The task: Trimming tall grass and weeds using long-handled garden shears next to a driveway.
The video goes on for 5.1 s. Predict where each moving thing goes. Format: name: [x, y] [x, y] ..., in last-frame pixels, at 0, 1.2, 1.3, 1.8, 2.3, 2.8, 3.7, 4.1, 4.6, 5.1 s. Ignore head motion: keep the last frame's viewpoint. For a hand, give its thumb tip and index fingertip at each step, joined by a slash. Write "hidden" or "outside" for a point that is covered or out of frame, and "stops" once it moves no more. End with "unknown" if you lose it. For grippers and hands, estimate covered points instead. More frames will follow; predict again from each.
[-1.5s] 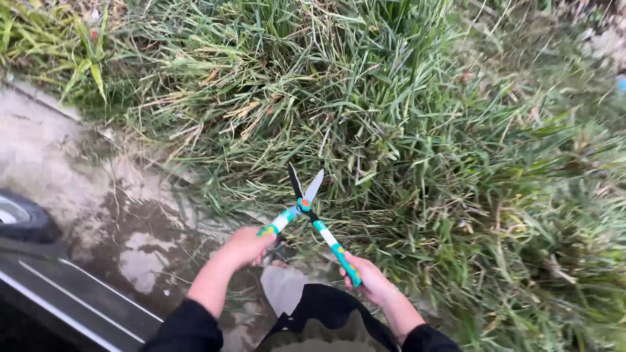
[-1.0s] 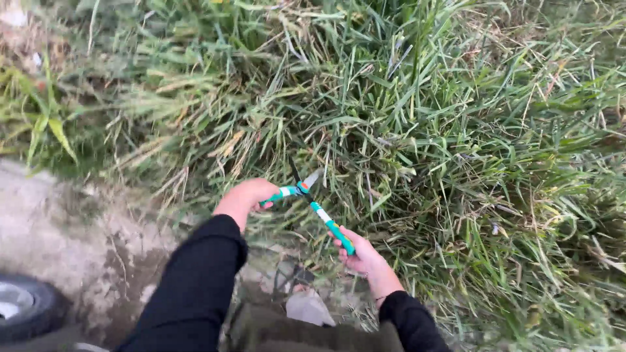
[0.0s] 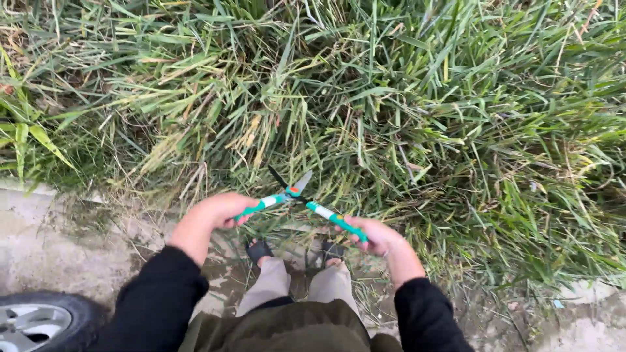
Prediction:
green and white long-handled garden shears: [293, 192] [287, 187] [282, 190] [256, 210] [271, 205] [267, 171] [274, 155] [280, 147] [292, 138] [283, 113]
left hand: [257, 203]/[250, 219] [245, 197]/[237, 209] [239, 193]/[230, 211] [207, 240]/[200, 246] [227, 252]/[229, 260] [299, 218]/[304, 238] [304, 191]/[319, 205] [315, 181]/[333, 185] [249, 235]/[253, 236] [237, 148]/[236, 168]
right hand: [344, 216]/[344, 228] [331, 216]/[327, 214] [332, 220]/[324, 219] [292, 261]/[291, 263] [304, 254]/[307, 257] [286, 172]/[301, 177] [292, 141]/[311, 143] [285, 157]/[306, 160] [301, 141]/[310, 132] [354, 125]/[348, 127]

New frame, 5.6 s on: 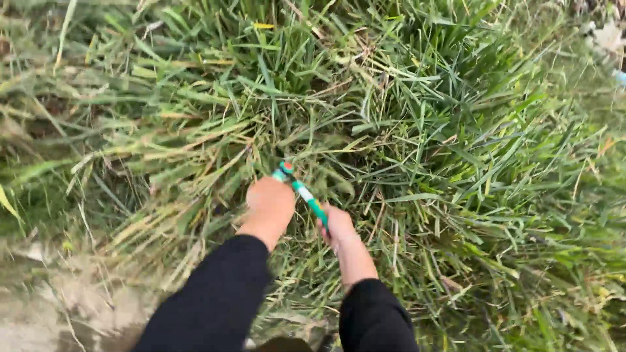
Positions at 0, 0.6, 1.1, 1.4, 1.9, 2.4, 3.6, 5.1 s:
green and white long-handled garden shears: [288, 167] [309, 234] [379, 178] [384, 133] [385, 126] [474, 240] [440, 317] outside
left hand: [282, 200]/[279, 206] [245, 281]/[232, 285] [285, 170]/[271, 198] [335, 185]/[331, 188] [336, 166]/[331, 182] [387, 204]/[375, 217] outside outside
right hand: [324, 205]/[319, 211] [340, 329]/[343, 323] [444, 236]/[436, 260] [396, 195]/[384, 220] [406, 190]/[395, 200] [536, 317]/[511, 311] outside outside

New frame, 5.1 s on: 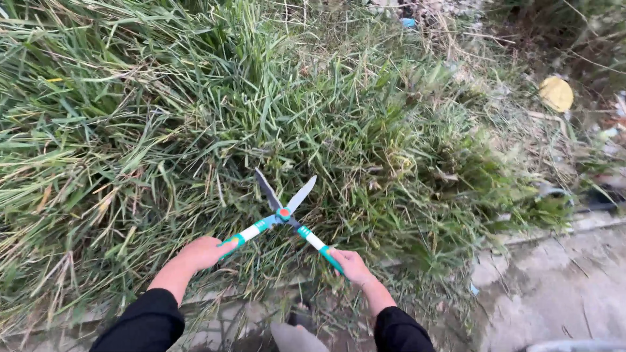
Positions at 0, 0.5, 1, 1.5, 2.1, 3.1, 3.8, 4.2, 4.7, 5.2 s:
green and white long-handled garden shears: [284, 214] [281, 194] [297, 208] [291, 202] [267, 174] [253, 213] [228, 263] [169, 284] [72, 270] [55, 193]
left hand: [234, 245]/[221, 258] [250, 264]/[249, 247] [263, 246]/[249, 272] [260, 241]/[245, 258] [236, 203]/[227, 222] [232, 274]/[235, 300] [221, 329]/outside outside [5, 345]/outside [9, 236]/[21, 262]
right hand: [332, 252]/[327, 255] [322, 229]/[317, 238] [348, 236]/[345, 247] [342, 230]/[338, 236] [315, 189]/[314, 196] [302, 223]/[301, 220] [282, 279]/[285, 280] [216, 313]/[222, 314] [149, 291]/[153, 296] [103, 221]/[119, 228]

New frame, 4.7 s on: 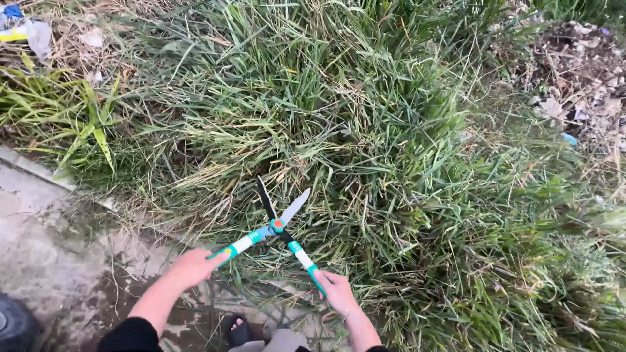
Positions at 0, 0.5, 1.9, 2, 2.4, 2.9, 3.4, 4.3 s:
green and white long-handled garden shears: [278, 225] [274, 158] [276, 144] [277, 147] [264, 141] [267, 145] [261, 133] [255, 133]
left hand: [230, 257]/[216, 275] [245, 175]/[235, 195] [254, 203]/[263, 219] [255, 206]/[260, 222] [243, 192]/[247, 206] [231, 188]/[234, 207] [242, 169]/[245, 181] [224, 177]/[223, 193]
right hand: [317, 273]/[310, 276] [294, 195]/[294, 204] [308, 137]/[313, 151] [308, 139]/[311, 154] [292, 133]/[296, 147] [290, 148]/[297, 160] [278, 146]/[279, 158] [281, 137]/[286, 143]

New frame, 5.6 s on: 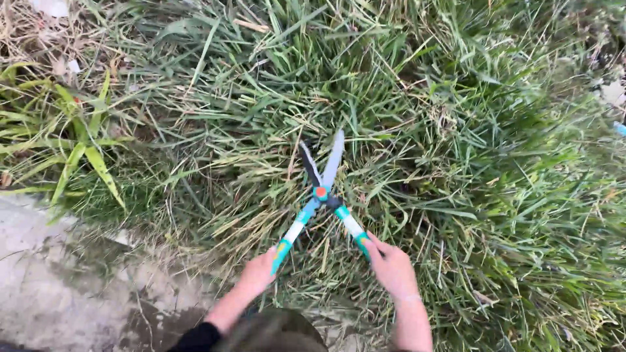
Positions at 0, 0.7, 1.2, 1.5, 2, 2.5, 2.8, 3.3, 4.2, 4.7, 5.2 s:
green and white long-handled garden shears: [321, 193] [333, 247] [319, 222] [333, 231] [322, 210] [342, 171] [336, 199] [337, 205] [303, 253] [380, 251] [384, 146]
left hand: [272, 274]/[275, 252] [314, 332]/[307, 336] [322, 299]/[318, 298] [329, 319]/[322, 321] [295, 288]/[290, 284] [298, 254]/[292, 249] [266, 253]/[264, 243] [282, 278]/[282, 269] [227, 330]/[225, 323] [300, 308]/[298, 303] [334, 144]/[317, 160]
right hand: [364, 241]/[364, 235] [377, 278]/[375, 273] [348, 250]/[355, 256] [364, 268]/[368, 262] [349, 269]/[353, 263] [371, 243]/[374, 234] [393, 235]/[391, 231] [392, 239]/[393, 232] [358, 320]/[360, 304] [422, 319]/[413, 308] [421, 194]/[415, 196]

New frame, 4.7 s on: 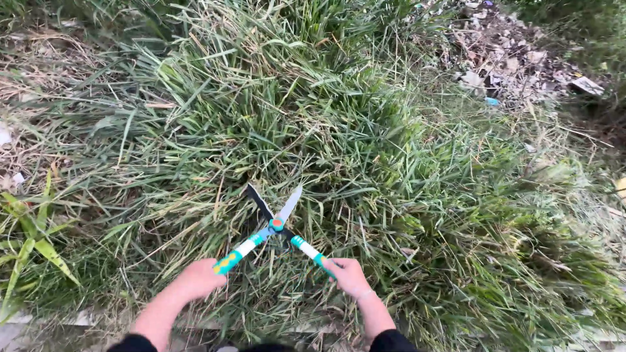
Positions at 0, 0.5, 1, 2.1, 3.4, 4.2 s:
green and white long-handled garden shears: [277, 224] [275, 157] [278, 152] [251, 131] [306, 235] [348, 314]
left hand: [222, 284]/[221, 282] [234, 166]/[227, 182] [254, 176]/[251, 191] [223, 153]/[227, 166] [257, 300]/[254, 304] outside
right hand: [324, 263]/[323, 262] [315, 182]/[316, 187] [298, 182]/[303, 186] [270, 158]/[277, 160] [345, 295]/[339, 295] outside

